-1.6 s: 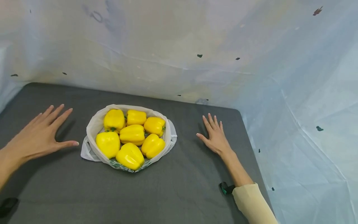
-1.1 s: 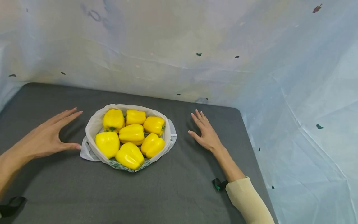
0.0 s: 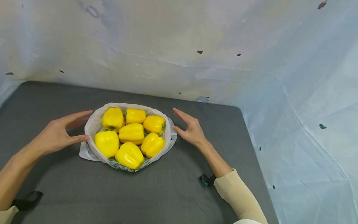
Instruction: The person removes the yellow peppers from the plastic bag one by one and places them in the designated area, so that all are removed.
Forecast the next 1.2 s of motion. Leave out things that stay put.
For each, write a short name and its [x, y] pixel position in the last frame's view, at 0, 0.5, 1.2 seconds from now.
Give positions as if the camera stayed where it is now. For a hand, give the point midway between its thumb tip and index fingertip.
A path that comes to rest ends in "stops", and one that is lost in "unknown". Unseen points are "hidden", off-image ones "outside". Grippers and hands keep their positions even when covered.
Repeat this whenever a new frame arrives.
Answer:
right hand: [171, 119] [162, 119] [154, 121]

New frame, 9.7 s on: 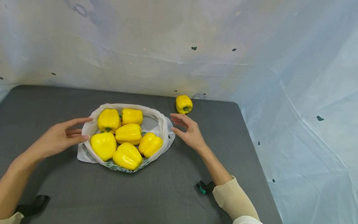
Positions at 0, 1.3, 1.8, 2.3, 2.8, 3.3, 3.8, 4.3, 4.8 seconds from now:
yellow bell pepper: [150, 144] [150, 144] [150, 144] [151, 142] [150, 143] [151, 142] [153, 137] [160, 128] [170, 122]
right hand: [170, 123] [153, 141] [149, 143] [146, 141] [145, 142] [145, 141] [147, 136] [155, 127] [165, 121]

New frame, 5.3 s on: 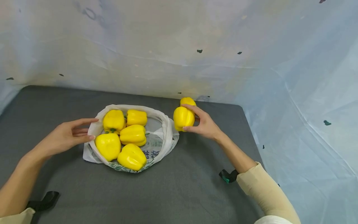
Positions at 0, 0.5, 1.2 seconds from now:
yellow bell pepper: [183, 118] [193, 110] [201, 103]
right hand: [181, 117] [190, 109] [199, 102]

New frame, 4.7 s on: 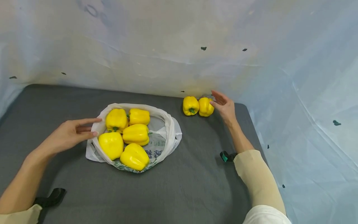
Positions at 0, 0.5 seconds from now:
right hand: [210, 96] [202, 96]

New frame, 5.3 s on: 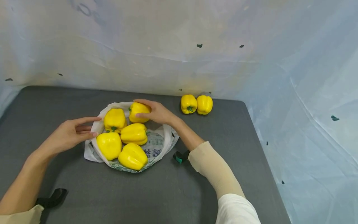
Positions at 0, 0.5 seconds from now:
yellow bell pepper: [140, 112] [149, 106]
right hand: [132, 108] [142, 101]

